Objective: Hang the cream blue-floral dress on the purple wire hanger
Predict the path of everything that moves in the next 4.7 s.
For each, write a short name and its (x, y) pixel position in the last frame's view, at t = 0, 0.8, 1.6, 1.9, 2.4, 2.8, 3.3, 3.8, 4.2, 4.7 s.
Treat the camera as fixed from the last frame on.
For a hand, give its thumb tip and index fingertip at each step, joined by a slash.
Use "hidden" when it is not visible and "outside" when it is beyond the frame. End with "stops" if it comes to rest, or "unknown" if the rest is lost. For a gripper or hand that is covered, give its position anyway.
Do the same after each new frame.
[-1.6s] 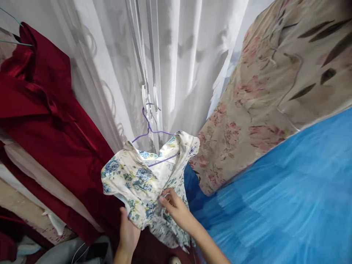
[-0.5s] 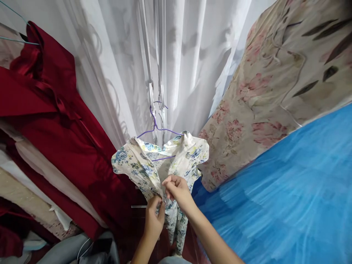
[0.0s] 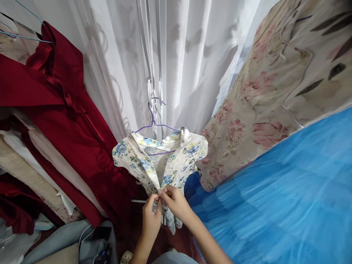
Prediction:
cream blue-floral dress: (162, 175) (154, 171) (159, 168) (166, 169) (171, 167) (161, 162) (168, 204) (181, 204) (156, 174) (148, 158)
left hand: (162, 200)/(163, 201) (152, 196)/(153, 200) (159, 201)/(161, 204) (165, 196)/(167, 198) (155, 138)/(156, 139) (98, 141)/(104, 144) (164, 176)/(167, 176) (162, 203)/(161, 202) (128, 171)/(126, 171) (110, 131)/(112, 127)
right hand: (158, 193)/(163, 200) (155, 184)/(156, 193) (161, 145)/(159, 155) (162, 138)/(159, 146) (163, 148)/(166, 155) (160, 174)/(164, 179) (158, 194)/(156, 192) (206, 181)/(209, 182) (178, 133)/(179, 135) (177, 135)/(176, 141)

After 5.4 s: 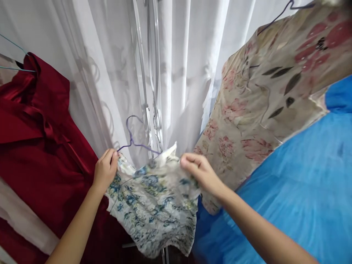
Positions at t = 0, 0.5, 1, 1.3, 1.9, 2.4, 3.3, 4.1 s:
cream blue-floral dress: (154, 202) (154, 245) (163, 214) (154, 214) (150, 219) (151, 217) (167, 211) (174, 203)
purple wire hanger: (135, 151) (157, 186) (158, 176) (159, 168) (152, 169) stops
left hand: (118, 155)/(119, 159) (170, 186)/(177, 193) unknown
right hand: (185, 162)/(186, 173) (177, 199)/(171, 192) (223, 174)/(219, 175) (212, 173)/(208, 177) (160, 228)/(162, 236) (161, 231)/(163, 246) (165, 168)/(165, 177) (169, 198)/(172, 206)

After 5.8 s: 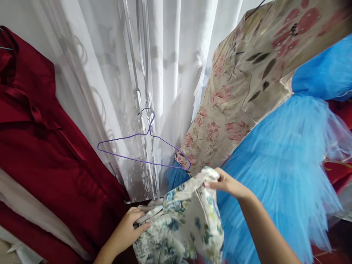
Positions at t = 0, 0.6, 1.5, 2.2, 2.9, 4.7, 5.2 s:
cream blue-floral dress: (181, 220) (150, 189) (148, 177) (153, 183) (169, 188) (142, 183) (151, 172)
purple wire hanger: (147, 147) (147, 147) (147, 147) (151, 142) (163, 141) (145, 138) (145, 138)
left hand: (151, 225)/(147, 227) (107, 185)/(108, 185) (109, 148)/(109, 142) (125, 142)/(122, 143) (138, 140)/(134, 144) (122, 199)/(125, 197) (156, 192)/(155, 188)
right hand: (205, 187)/(201, 187) (173, 147)/(167, 142) (170, 149)/(168, 146) (179, 151)/(173, 140) (201, 162)/(192, 160) (149, 179)/(153, 187) (154, 191)/(156, 196)

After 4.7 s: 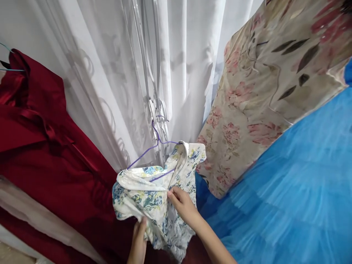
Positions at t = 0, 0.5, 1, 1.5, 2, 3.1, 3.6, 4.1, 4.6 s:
cream blue-floral dress: (159, 197) (168, 185) (178, 189) (178, 193) (169, 187) (180, 189) (178, 181) (177, 202) (217, 245)
left hand: (141, 216)/(143, 212) (176, 207)/(174, 202) (176, 213)/(177, 217) (165, 179)/(163, 167) (160, 159)/(162, 160) (168, 162)/(168, 167) (133, 158)/(135, 159) (142, 191)/(143, 193) (201, 222)/(201, 209)
right hand: (168, 193)/(173, 202) (175, 208)/(178, 214) (172, 164)/(172, 168) (176, 169)/(175, 172) (166, 163)/(170, 168) (169, 160)/(171, 162) (172, 174)/(174, 177) (184, 207)/(184, 208) (210, 235)/(213, 236)

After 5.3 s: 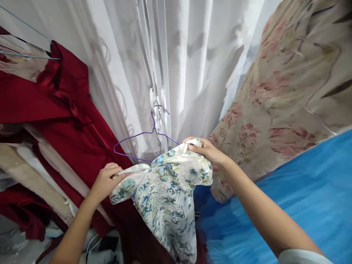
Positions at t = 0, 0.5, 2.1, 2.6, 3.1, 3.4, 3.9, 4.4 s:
cream blue-floral dress: (168, 191) (152, 168) (161, 211) (159, 188) (151, 187) (156, 182) (162, 188) (164, 186)
purple wire hanger: (151, 143) (151, 143) (172, 179) (159, 146) stops
left hand: (127, 174)/(125, 177) (114, 135)/(120, 132) (222, 168)/(222, 185) (204, 130)/(208, 139) (150, 188)/(148, 183) (152, 209)/(150, 206) (162, 224)/(160, 218) (165, 206)/(161, 196)
right hand: (188, 147)/(184, 145) (181, 152)/(180, 152) unknown

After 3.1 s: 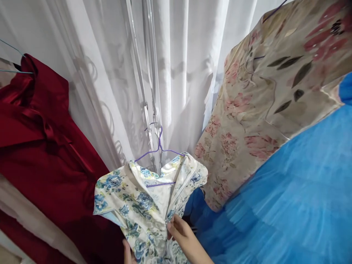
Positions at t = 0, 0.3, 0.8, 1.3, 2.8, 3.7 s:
cream blue-floral dress: (151, 213) (156, 205) (162, 210) (165, 208) (152, 191) (214, 255)
left hand: (150, 214)/(147, 208) (155, 242)/(151, 237) (168, 258)/(164, 250) (169, 233)/(162, 221) (91, 161)/(93, 162) (197, 260)/(193, 237)
right hand: (169, 223)/(170, 230) (164, 226)/(168, 234) (170, 219)/(173, 225) (166, 234)/(171, 240) (156, 199)/(161, 203) (211, 211)/(214, 222)

